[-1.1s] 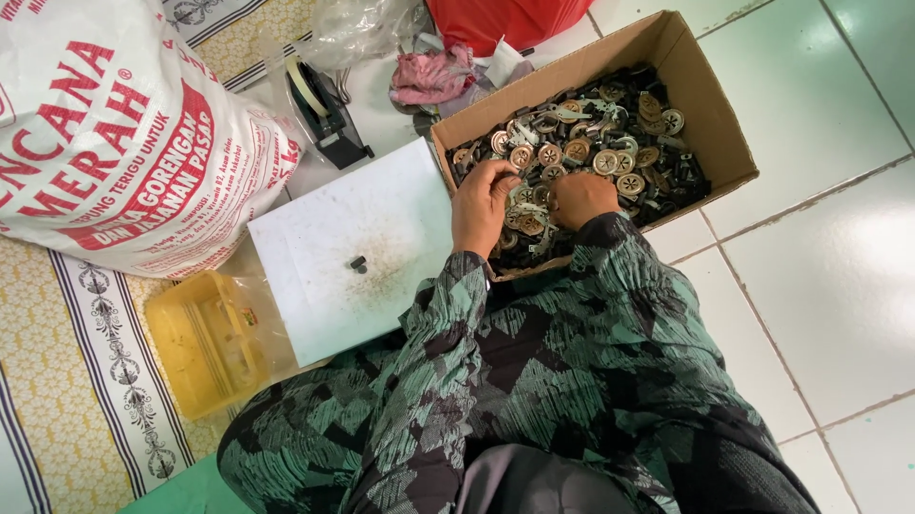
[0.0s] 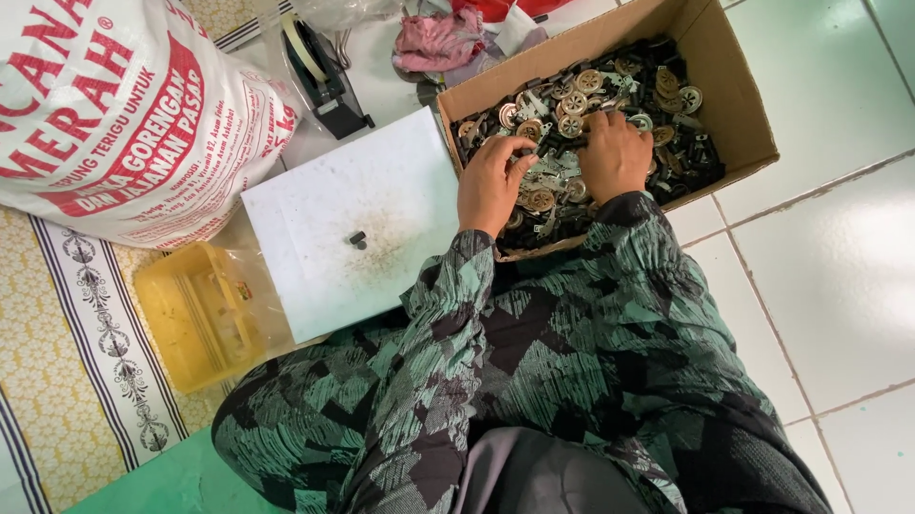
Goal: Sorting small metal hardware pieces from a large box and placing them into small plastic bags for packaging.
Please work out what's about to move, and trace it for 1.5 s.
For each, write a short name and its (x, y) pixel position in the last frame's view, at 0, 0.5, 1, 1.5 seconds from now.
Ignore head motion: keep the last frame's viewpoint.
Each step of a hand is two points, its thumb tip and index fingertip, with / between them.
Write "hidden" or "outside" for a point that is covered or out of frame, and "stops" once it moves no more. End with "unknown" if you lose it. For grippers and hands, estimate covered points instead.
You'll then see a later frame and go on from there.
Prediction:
right hand: (582, 151)/(595, 126) (567, 175)/(575, 181) (555, 153)/(556, 148) (542, 150)/(544, 150)

